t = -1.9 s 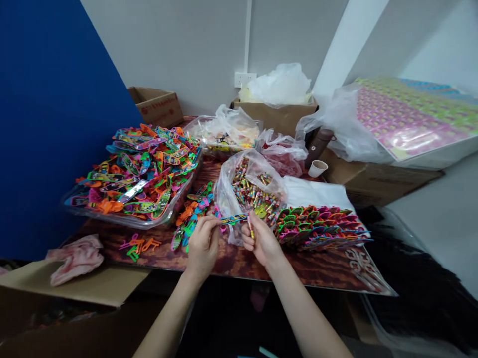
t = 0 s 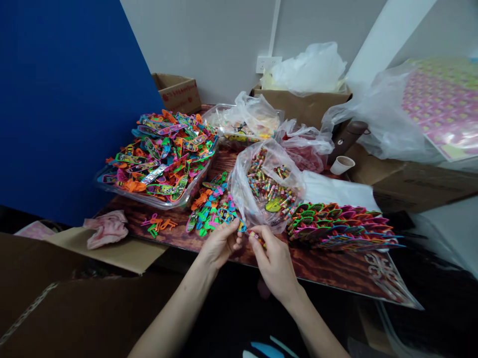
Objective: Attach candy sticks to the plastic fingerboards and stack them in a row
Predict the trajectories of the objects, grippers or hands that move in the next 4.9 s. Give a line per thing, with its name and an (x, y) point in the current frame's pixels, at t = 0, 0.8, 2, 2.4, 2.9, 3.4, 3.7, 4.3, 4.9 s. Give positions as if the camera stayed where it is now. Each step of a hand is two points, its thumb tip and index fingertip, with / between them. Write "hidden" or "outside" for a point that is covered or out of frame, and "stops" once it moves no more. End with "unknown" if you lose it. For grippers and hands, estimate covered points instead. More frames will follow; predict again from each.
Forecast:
blue plastic fingerboard: (242, 228) (245, 230) (245, 217) (273, 223) (326, 253) (315, 242) hidden hidden hidden
left hand: (241, 220)/(241, 231) (246, 224)/(243, 238) (259, 225)/(252, 240) (286, 239)/(275, 247) (291, 238)/(293, 232) (310, 239)/(316, 231) (326, 241)/(327, 242) (327, 237)/(330, 242) (331, 237)/(332, 239)
right hand: (253, 238)/(248, 236) (248, 235)/(252, 241) (259, 247)/(258, 257) (272, 250)/(268, 251) (312, 250)/(309, 248) (307, 247)/(306, 247) (311, 247)/(307, 249) (313, 249)/(308, 249) (309, 247)/(306, 247)

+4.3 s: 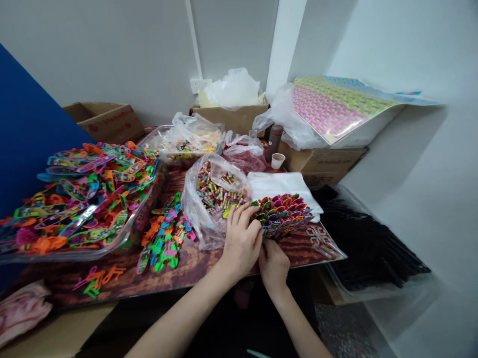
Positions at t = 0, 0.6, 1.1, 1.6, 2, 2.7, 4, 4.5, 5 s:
pink plastic fingerboard: hidden hidden hidden hidden (170, 228) (186, 230) (186, 226) (192, 228) (196, 225)
wrapped candy stick: hidden hidden hidden hidden (213, 209) (197, 225) hidden hidden hidden
left hand: (260, 228)/(262, 231) (264, 227)/(266, 228) (205, 236)/(207, 226) (185, 234)/(184, 217) (178, 232)/(175, 225) (193, 235)/(196, 238) (199, 228)/(197, 241) (206, 232)/(202, 246) (209, 234)/(204, 249)
right hand: (261, 241)/(260, 242) (259, 240)/(259, 241) (259, 243)/(263, 238) (212, 209)/(209, 209) (211, 213)/(210, 211) (195, 230)/(196, 232) (204, 248)/(208, 256) (209, 252)/(211, 260) (212, 253)/(213, 263)

